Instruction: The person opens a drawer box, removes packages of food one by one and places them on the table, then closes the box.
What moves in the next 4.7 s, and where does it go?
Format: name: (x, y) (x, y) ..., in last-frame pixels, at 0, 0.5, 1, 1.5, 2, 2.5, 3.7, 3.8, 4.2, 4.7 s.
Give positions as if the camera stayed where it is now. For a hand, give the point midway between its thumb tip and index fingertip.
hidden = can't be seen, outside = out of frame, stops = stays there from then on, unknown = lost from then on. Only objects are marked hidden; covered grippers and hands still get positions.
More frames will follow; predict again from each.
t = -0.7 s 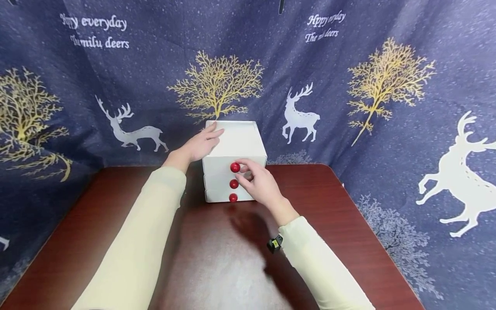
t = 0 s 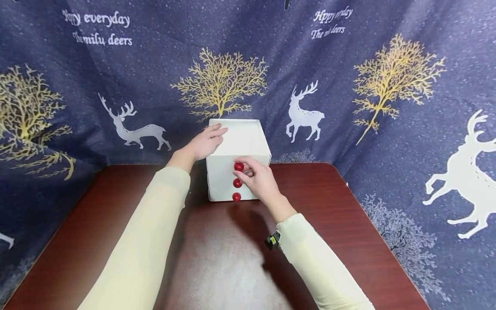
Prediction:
white drawer with red knob: (236, 164) (237, 164) (236, 166) (237, 166) (236, 168) (237, 169) (239, 173) stops
right hand: (233, 167) (233, 168) (234, 172) (234, 175) (234, 178) (234, 180) (235, 187) (235, 187) (235, 191) (236, 192)

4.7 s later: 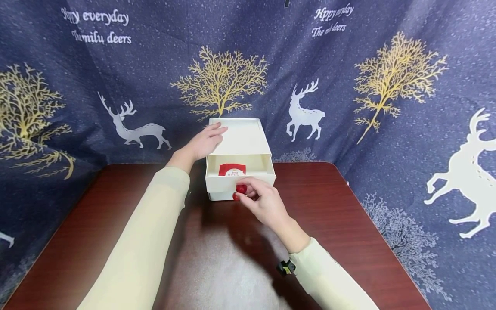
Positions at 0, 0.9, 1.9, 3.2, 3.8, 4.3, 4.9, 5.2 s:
white drawer with red knob: (240, 175) (241, 177) (241, 179) (243, 182) (243, 184) stops
right hand: (236, 191) (236, 197) (237, 202) (238, 209) (239, 213) (240, 217) (239, 218) (241, 213)

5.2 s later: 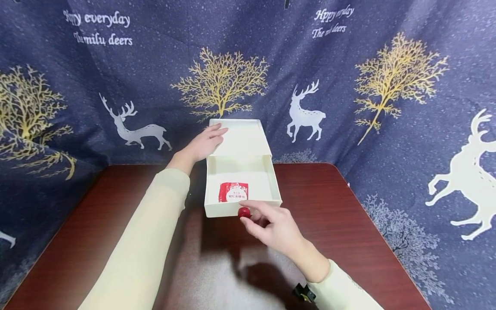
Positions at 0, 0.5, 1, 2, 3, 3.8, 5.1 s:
small red food packet: (234, 192) (234, 192) (234, 192) (243, 180) (295, 158) (289, 177) (283, 176)
right hand: (241, 214) (234, 189) (233, 188) (245, 173) (301, 159) (294, 178) (291, 177)

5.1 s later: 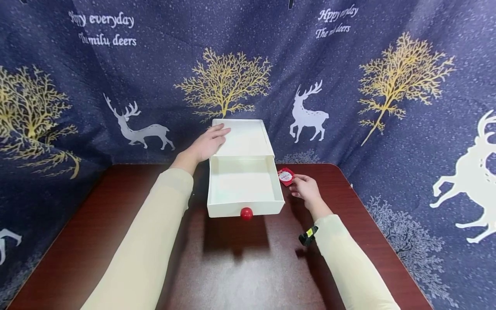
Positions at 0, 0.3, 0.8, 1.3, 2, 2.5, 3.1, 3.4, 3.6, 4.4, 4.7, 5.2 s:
white drawer with red knob: (245, 187) (245, 187) (245, 187) (245, 187) (245, 187) (244, 187) (245, 185) (244, 183) (244, 181) (243, 179) stops
right hand: (293, 177) (290, 174) (286, 172) (269, 184) (242, 217) (240, 218) (240, 213) (239, 208) (238, 205) (238, 200) (237, 197) (237, 192)

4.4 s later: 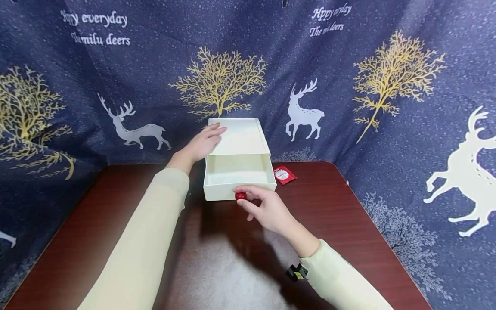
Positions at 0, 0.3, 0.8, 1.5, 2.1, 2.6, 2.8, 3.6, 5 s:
white drawer with red knob: (239, 177) (239, 176) (238, 174) (237, 170) (237, 168) (237, 166) stops
right hand: (234, 198) (233, 196) (233, 191) (232, 182) (232, 177) (232, 173) (232, 172) (232, 168) (236, 184)

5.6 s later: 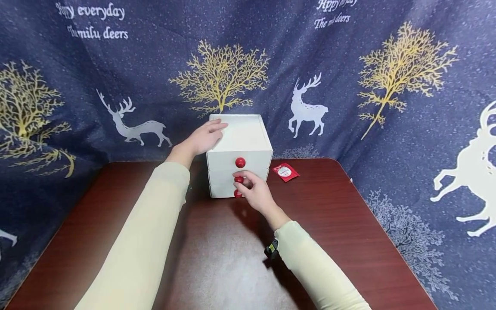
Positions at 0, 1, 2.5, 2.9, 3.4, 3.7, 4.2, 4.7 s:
white drawer with red knob: (237, 178) (236, 181) (238, 185) (238, 187) (239, 188) (239, 190) stops
right hand: (232, 180) (233, 185) (234, 197) (234, 200) (234, 204) (234, 206) (235, 211) (236, 215)

